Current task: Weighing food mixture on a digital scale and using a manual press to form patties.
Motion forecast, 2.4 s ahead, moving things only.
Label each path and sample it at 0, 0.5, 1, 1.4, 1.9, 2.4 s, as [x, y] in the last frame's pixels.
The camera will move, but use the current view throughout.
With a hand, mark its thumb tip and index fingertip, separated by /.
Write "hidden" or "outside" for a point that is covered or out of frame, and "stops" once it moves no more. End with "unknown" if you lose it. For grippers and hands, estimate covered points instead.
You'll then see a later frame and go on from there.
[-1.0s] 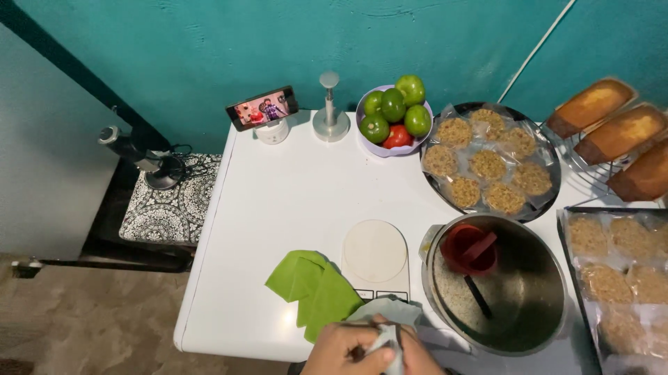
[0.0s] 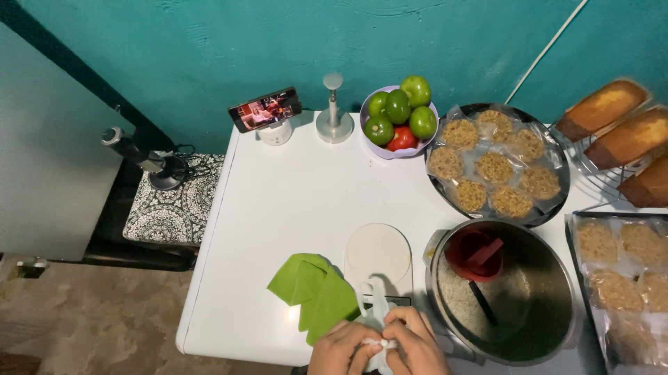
white plastic bag: [379, 339] [377, 342] [380, 334] [381, 327] [377, 323] [383, 321]
left hand: [379, 346]/[373, 340] [373, 326]/[375, 331] [363, 328]/[348, 296] [366, 331]/[363, 297] [378, 317]/[374, 272] [384, 354]/[376, 297]
right hand: [393, 350]/[387, 337] [389, 350]/[379, 338] [417, 365]/[409, 346] [388, 352]/[400, 292] [394, 335]/[402, 297] [393, 346]/[398, 303]

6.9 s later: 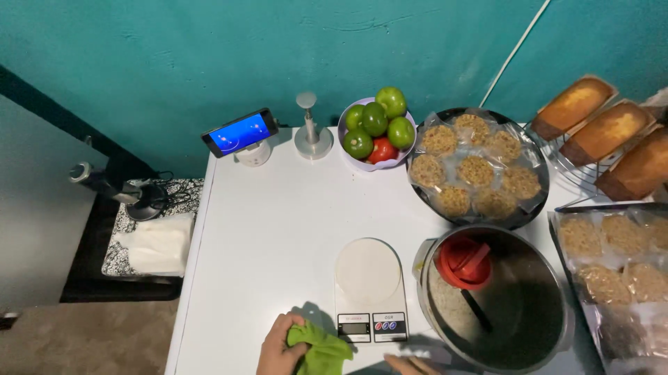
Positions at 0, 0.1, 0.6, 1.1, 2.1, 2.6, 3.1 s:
green cloth: [319, 349] [343, 351] [388, 344] [370, 344] [364, 340] [305, 339] [223, 298]
white digital kitchen scale: [371, 290] [371, 290] [371, 286] [254, 247] [232, 217] [225, 224] [225, 224]
left hand: [307, 345]/[305, 321] [337, 355]/[334, 328] [347, 318]/[336, 304] [220, 278]/[219, 267] [197, 238]/[187, 241] [311, 343]/[316, 319] [251, 312]/[229, 289]
right hand: outside/[383, 342] [375, 369]/[375, 327] [398, 342]/[409, 307] [384, 352]/[377, 320] [377, 350]/[376, 324] unknown

